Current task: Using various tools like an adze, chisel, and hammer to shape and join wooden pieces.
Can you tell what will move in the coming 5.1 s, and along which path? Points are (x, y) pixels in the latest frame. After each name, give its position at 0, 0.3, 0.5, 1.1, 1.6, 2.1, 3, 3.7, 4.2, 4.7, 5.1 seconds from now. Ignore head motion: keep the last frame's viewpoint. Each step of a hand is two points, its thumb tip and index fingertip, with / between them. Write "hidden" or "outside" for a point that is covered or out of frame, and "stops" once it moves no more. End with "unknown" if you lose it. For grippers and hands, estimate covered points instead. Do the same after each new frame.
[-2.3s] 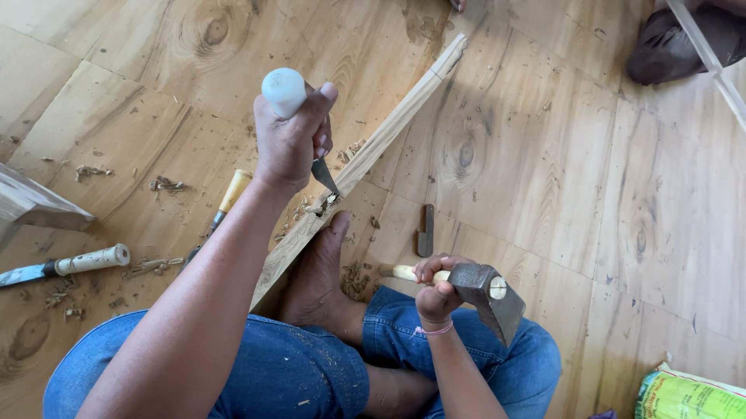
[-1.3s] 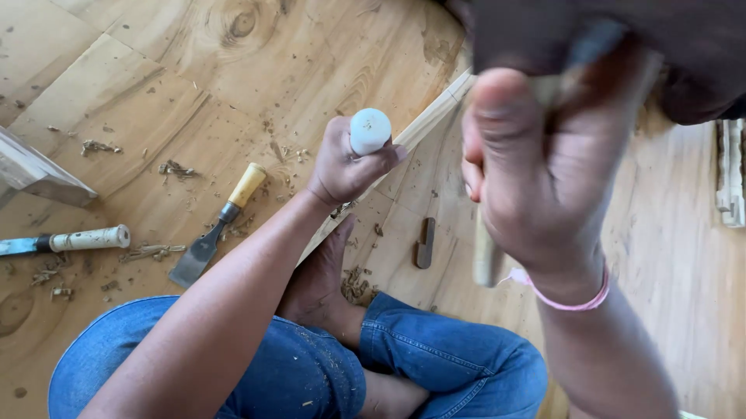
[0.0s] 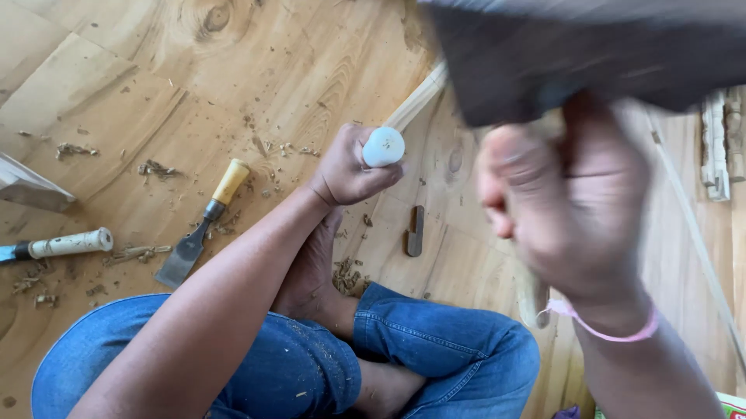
white-handled narrow chisel: (374, 156) (373, 158) (377, 157) (376, 163) (339, 190) (388, 215) (375, 148) (403, 201) (397, 190) (391, 160) (392, 164)
adze with wooden handle: (548, 116) (440, 157) (586, 124) (703, 148) (421, 261) (381, 300) (382, 284) (464, 281) (535, 232) (549, 211) (482, 194)
left hand: (396, 170)/(391, 165) (404, 173)/(402, 163) (403, 173)/(393, 170) (400, 178)/(387, 178) (375, 200)/(355, 199) (443, 218)/(407, 222) (426, 143)/(412, 143) (469, 224)/(461, 203) (463, 206)/(455, 183) (427, 169)/(418, 155) (420, 173)/(419, 152)
right hand: (508, 134)/(511, 80) (413, 165)/(420, 135) (607, 119)/(563, 111) (642, 114)/(603, 107) (409, 247)/(407, 228) (368, 265)/(367, 270) (370, 259)/(367, 261) (481, 275)/(454, 270) (501, 242)/(511, 220) (523, 221)/(523, 225) (456, 209)/(458, 214)

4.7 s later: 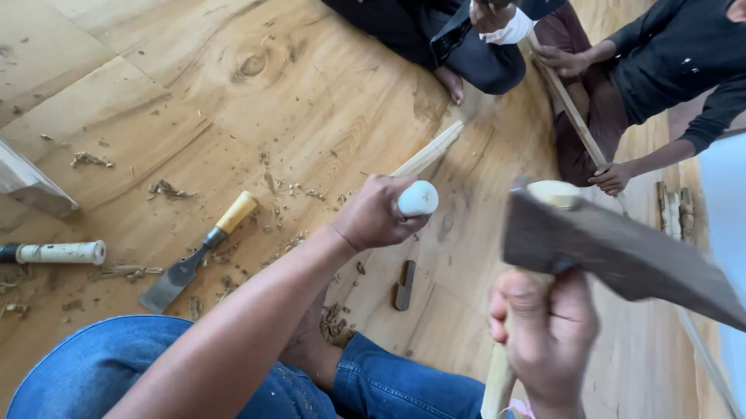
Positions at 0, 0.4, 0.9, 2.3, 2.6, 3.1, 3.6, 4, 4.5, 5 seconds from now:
white-handled narrow chisel: (396, 207) (397, 211) (388, 211) (362, 228) (394, 206) (394, 197) (420, 158) (409, 160) (390, 188) (363, 176)
adze with wooden handle: (542, 274) (483, 251) (495, 250) (421, 296) (375, 326) (368, 324) (366, 325) (369, 327) (366, 326) (361, 324)
left hand: (429, 221)/(421, 206) (421, 223)/(423, 203) (411, 225)/(413, 208) (387, 253)/(372, 238) (420, 207)/(403, 208) (428, 199)/(415, 203) (429, 163)/(419, 162) (433, 168)/(410, 166) (454, 179)/(424, 184) (412, 144)/(393, 168)
right hand: (518, 279)/(517, 283) (456, 261)/(457, 266) (469, 260)/(469, 266) (406, 286)/(408, 264) (363, 313)/(358, 310) (358, 307)/(351, 304) (359, 307)/(351, 304) (359, 306)/(352, 303) (356, 303)/(348, 300) (353, 302)/(347, 300)

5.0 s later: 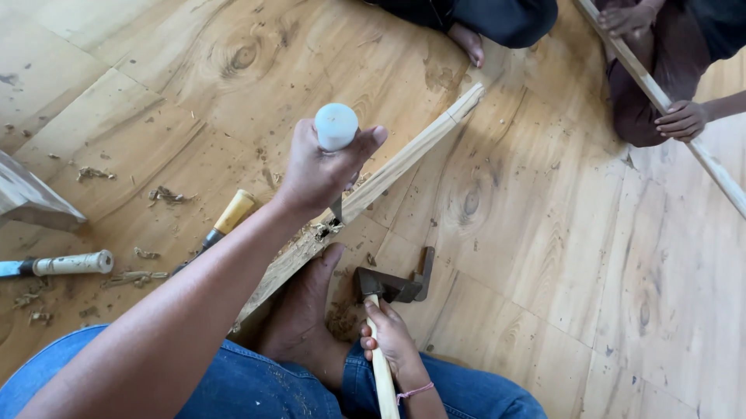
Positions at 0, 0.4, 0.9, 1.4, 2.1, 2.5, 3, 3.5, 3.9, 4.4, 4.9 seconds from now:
white-handled narrow chisel: (336, 171) (369, 196) (426, 173) (411, 157) (373, 180) (275, 150) (296, 163) (334, 200) (329, 205) (335, 197) (337, 200)
adze with wooden handle: (377, 324) (374, 322) (377, 328) (377, 331) (374, 326) (361, 326) (362, 322) (374, 311) (540, 234) (474, 186) (373, 316)
left hand: (384, 130)/(369, 159) (406, 194)/(393, 196) (434, 169)/(423, 169) (413, 165)/(408, 162) (434, 161)/(411, 152) (333, 126)/(313, 141) (364, 144)/(351, 162) (394, 220)/(390, 199) (391, 228)/(384, 200) (389, 220)/(381, 189) (382, 202)/(369, 199)
right hand: (368, 302)/(364, 299) (367, 299)/(363, 299) (372, 300)/(367, 299) (367, 306)/(363, 308) (359, 304)/(362, 305) (283, 249)/(315, 195) (356, 314)/(377, 297) (374, 282)/(369, 291) (476, 240)/(471, 245) (411, 203)/(421, 218) (367, 309)/(368, 297)

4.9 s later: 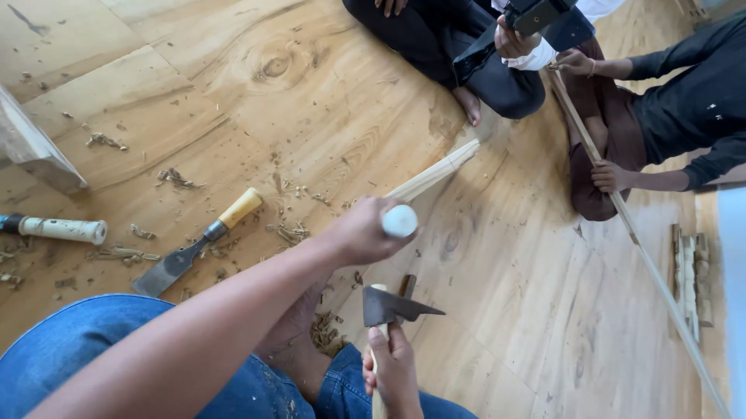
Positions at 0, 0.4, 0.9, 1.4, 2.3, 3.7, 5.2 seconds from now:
white-handled narrow chisel: (387, 226) (409, 209) (423, 202) (422, 191) (406, 181) (267, 239) (267, 239)
adze with wooden handle: (381, 338) (374, 342) (375, 341) (376, 344) (374, 342) (378, 318) (372, 336)
yellow-handled wide chisel: (205, 239) (205, 239) (205, 239) (205, 239) (205, 239) (205, 239) (368, 235)
left hand: (419, 234)/(405, 228) (428, 216)/(422, 216) (443, 210)/(434, 214) (444, 201)/(441, 198) (452, 186)/(426, 171) (325, 286)/(298, 269) (432, 227)/(410, 203)
right hand: (375, 330)/(374, 319) (373, 322)/(368, 330) (376, 316)/(369, 325) (375, 328)/(368, 334) (368, 320)/(364, 322) (383, 303)/(372, 308) (375, 311)/(368, 315)

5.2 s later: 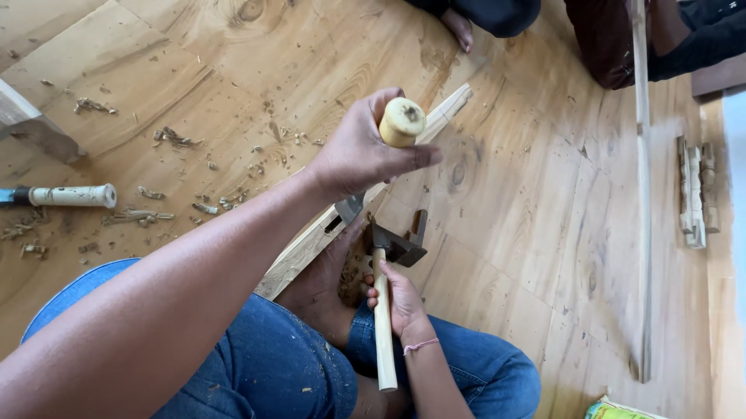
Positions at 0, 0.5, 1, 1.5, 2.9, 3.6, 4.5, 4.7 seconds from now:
adze with wooden handle: (384, 283) (384, 283) (501, 279) (563, 282) (547, 201) (543, 192) (519, 179) (465, 204)
yellow-handled wide chisel: (375, 165) (400, 186) (417, 205) (424, 209) hidden hidden (386, 200) (387, 205)
left hand: (440, 152)/(414, 131) (456, 211)/(432, 202) (447, 237)/(444, 229) (446, 243)/(443, 234) (419, 238)/(447, 208) (415, 238)/(453, 207) (399, 232)/(414, 215) (408, 233)/(431, 209)
right hand: (383, 259)/(377, 265) (400, 237)/(385, 255) (544, 279)/(501, 242) (584, 318)/(555, 254) (461, 218)/(454, 189) (460, 217)/(448, 191) (442, 190)/(431, 163) (413, 212)/(412, 195)

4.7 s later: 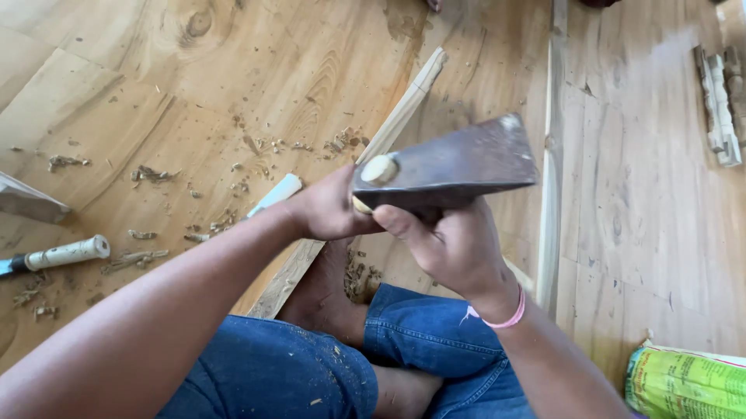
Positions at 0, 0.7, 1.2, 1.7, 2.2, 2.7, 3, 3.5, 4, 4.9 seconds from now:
adze with wooden handle: (441, 192) (462, 273) (464, 273) (463, 254) (499, 153) (477, 158) (457, 174) (476, 246) (456, 275) (445, 267)
yellow-handled wide chisel: (360, 205) (359, 162) (373, 171) (386, 179) (379, 195) (362, 208) (356, 218) (380, 177) (358, 178) (349, 175)
left hand: (391, 229)/(412, 197) (420, 173)/(385, 175) (422, 188)/(386, 193) (422, 192)/(410, 191) (402, 216)/(404, 209) (398, 222)/(420, 172) (379, 236)/(400, 192) (425, 188)/(413, 184) (400, 190)/(381, 190) (400, 168)/(383, 179)
right hand: (382, 214)/(384, 190) (486, 301)/(457, 255) (489, 299)/(459, 256) (477, 270)/(451, 227) (432, 200)/(425, 172) (391, 213)/(394, 189) (381, 218)/(389, 193) (466, 282)/(446, 220) (473, 305)/(449, 255) (454, 295)/(434, 248)

